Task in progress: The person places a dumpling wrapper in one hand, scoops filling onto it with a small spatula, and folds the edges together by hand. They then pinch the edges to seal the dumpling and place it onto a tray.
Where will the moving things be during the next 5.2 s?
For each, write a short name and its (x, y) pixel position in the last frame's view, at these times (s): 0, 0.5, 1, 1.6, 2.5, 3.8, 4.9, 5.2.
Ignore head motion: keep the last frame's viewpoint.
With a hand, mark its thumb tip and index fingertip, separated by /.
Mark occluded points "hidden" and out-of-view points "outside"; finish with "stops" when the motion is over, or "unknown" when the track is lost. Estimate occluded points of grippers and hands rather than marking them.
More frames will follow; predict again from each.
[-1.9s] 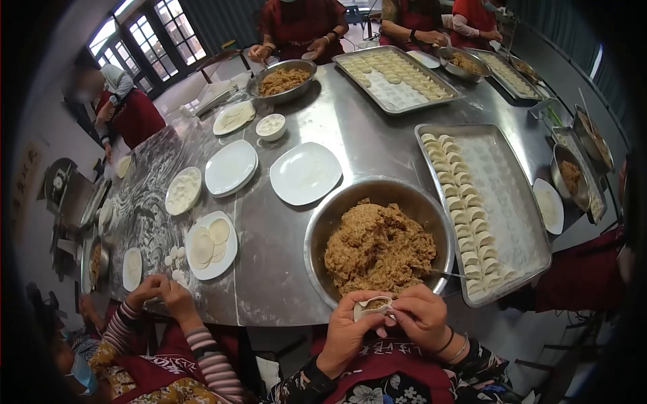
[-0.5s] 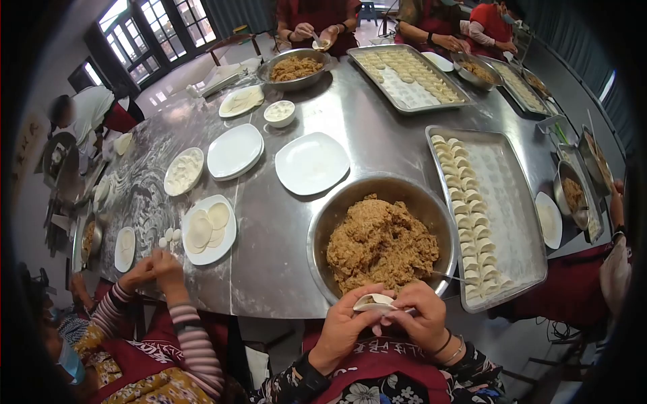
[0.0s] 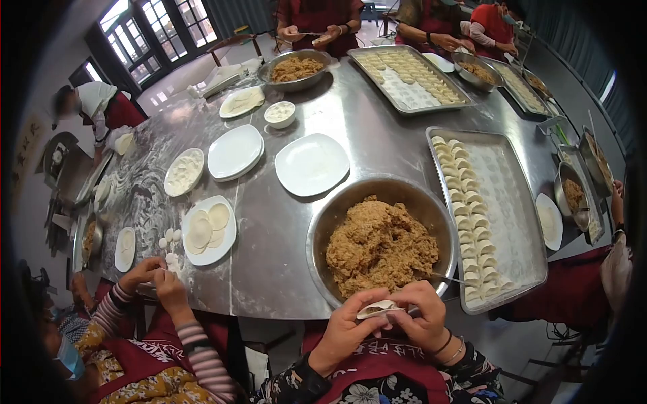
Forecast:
folded dumpling: (377, 309) (379, 308) (378, 306) (378, 306) (379, 308) (382, 309) (385, 309) (390, 326)
left hand: (384, 317)/(386, 292) (381, 317)/(390, 296) (385, 318)/(381, 283) (377, 310)/(383, 293) (376, 312)/(383, 292) (379, 316)/(381, 289) (379, 317)/(372, 279) (385, 318)/(381, 288)
right hand: (393, 309)/(399, 301) (389, 313)/(395, 306) (389, 313)/(394, 306) (385, 307)/(392, 301) (381, 309)/(387, 302) (381, 307)/(388, 298) (379, 318)/(379, 288) (386, 317)/(379, 307)

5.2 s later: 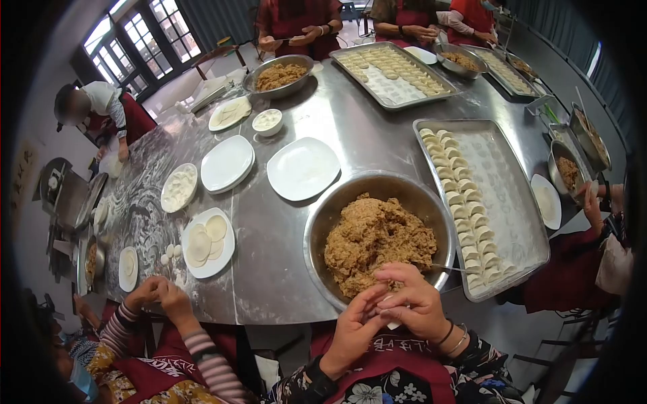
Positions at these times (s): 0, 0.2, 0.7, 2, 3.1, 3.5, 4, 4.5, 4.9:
folded dumpling: (392, 320) (395, 310) (380, 310) (396, 301) (377, 313) (375, 318) (374, 320) stops
left hand: (387, 313)/(380, 283) (388, 313)/(388, 292) (386, 318)/(381, 297) (356, 299)/(389, 286) (352, 295)/(390, 288) (356, 292)/(396, 293) (364, 294)/(391, 294) stops
right hand: (387, 312)/(379, 302) (390, 310)/(386, 302) (385, 314)/(382, 307) (401, 300)/(399, 275) (386, 311)/(380, 303) (383, 316)/(378, 312) (373, 324)/(371, 317) (374, 330)/(372, 324) (378, 325)/(373, 316)

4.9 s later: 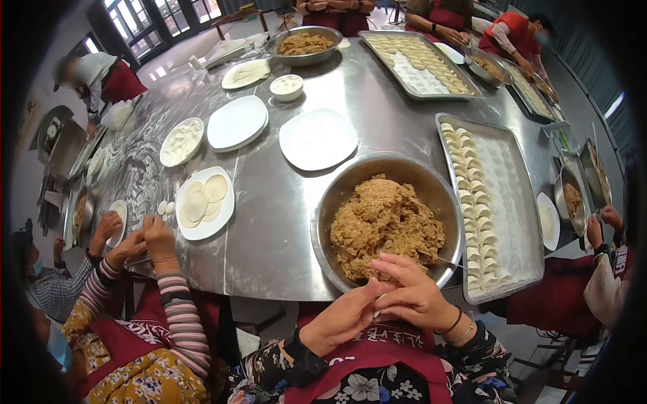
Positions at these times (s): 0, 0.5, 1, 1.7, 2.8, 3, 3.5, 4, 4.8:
folded dumpling: (378, 312) (393, 297) (412, 299) (412, 297) (512, 260) (509, 262) (507, 266) hidden hidden
left hand: (372, 279)/(402, 286) (370, 274)/(410, 280) (376, 275)/(420, 278) (361, 274)/(411, 271) (255, 262)/(282, 243) (264, 260)/(291, 241) (232, 217)/(250, 205) (182, 229)/(186, 225) (212, 193)/(198, 192)
right hand: (384, 313)/(382, 303) (398, 301)/(394, 292) (416, 294)/(410, 279) (405, 302)/(414, 273) (508, 262)/(508, 256) (506, 263)/(506, 254) (507, 264)/(505, 257) (508, 267)/(510, 259) (498, 273)/(501, 263)

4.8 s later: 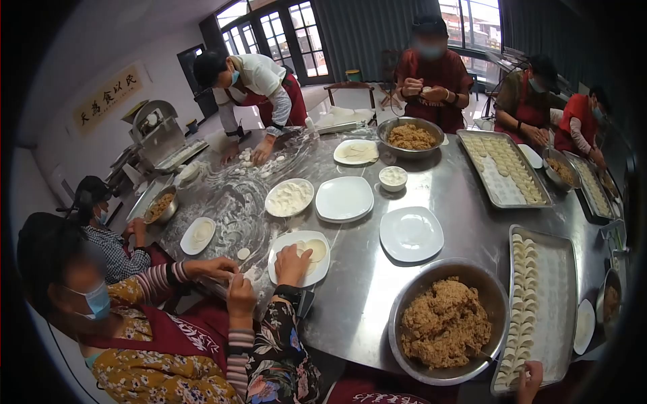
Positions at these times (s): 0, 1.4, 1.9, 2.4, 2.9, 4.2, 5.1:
small metal spatula: (486, 357) (485, 360) (477, 355) (497, 331) (481, 331) (447, 354) (487, 335)
round dumpling wrapper: (306, 252) (315, 255) (312, 256) (310, 261) (330, 296) (439, 335) (394, 333)
left hand: (311, 254)/(297, 248) (310, 265)/(310, 257) (306, 263)/(305, 259) (301, 259)/(301, 255) (322, 297)/(327, 289) (412, 328)/(439, 321) (364, 330)/(390, 323)
right hand: (524, 371)/(529, 363) (496, 376)/(502, 366) (481, 361)/(485, 356) (504, 338)/(506, 330) (492, 344)/(492, 339) (455, 386)/(456, 378) (501, 349)/(501, 343)

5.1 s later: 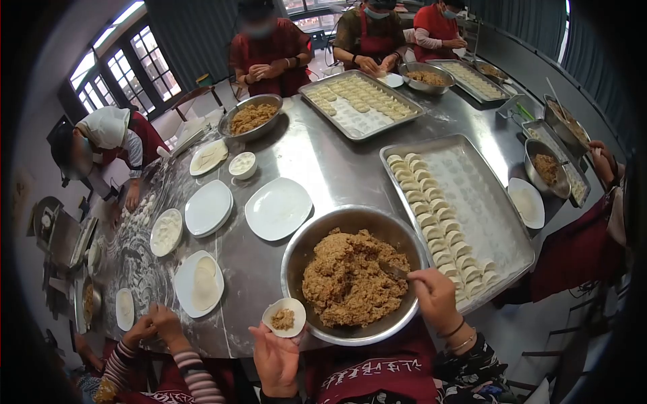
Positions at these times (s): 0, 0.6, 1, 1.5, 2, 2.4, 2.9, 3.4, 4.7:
small metal spatula: (396, 272) (386, 265) (390, 269) (384, 273) (339, 323) (339, 332) (352, 314) (395, 285) (404, 285)
round dumpling wrapper: (284, 317) (286, 318) (291, 320) (305, 319) (315, 311) (313, 314) (317, 315) (304, 317) (321, 326)
left hand: (247, 329)/(277, 309) (251, 328)/(278, 310) (258, 329)/(284, 312) (268, 328)/(295, 309) (273, 316)/(310, 297) (271, 319)/(310, 300) (277, 318)/(317, 299) (261, 323)/(297, 303) (282, 328)/(312, 311)
right hand: (419, 281)/(414, 275) (404, 277)/(401, 271) (409, 274)/(403, 270) (420, 272)/(408, 270) (373, 350)/(358, 344) (384, 333)/(375, 328) (399, 309)/(388, 308) (431, 284)/(425, 279) (426, 290)/(421, 288)

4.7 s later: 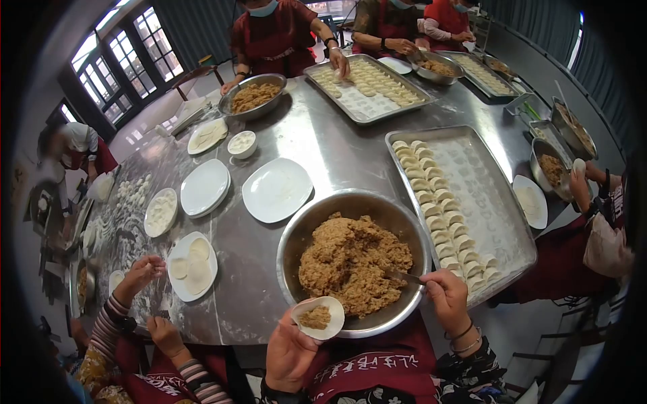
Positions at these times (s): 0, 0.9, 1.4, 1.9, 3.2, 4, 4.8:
round dumpling wrapper: (318, 317) (347, 322) (354, 327) (355, 332) (350, 323) stops
left hand: (276, 319)/(308, 300) (308, 318)/(348, 302) (334, 325)/(355, 306) (368, 345)/(367, 314) (355, 331)/(351, 307) (354, 335)/(351, 311) (362, 338)/(361, 312)
right hand: (429, 284)/(424, 281) (402, 324)/(403, 317) (375, 343)/(372, 341) (365, 333)/(366, 325) (369, 329)/(374, 323) (369, 326)/(370, 318) (369, 327)/(369, 318)

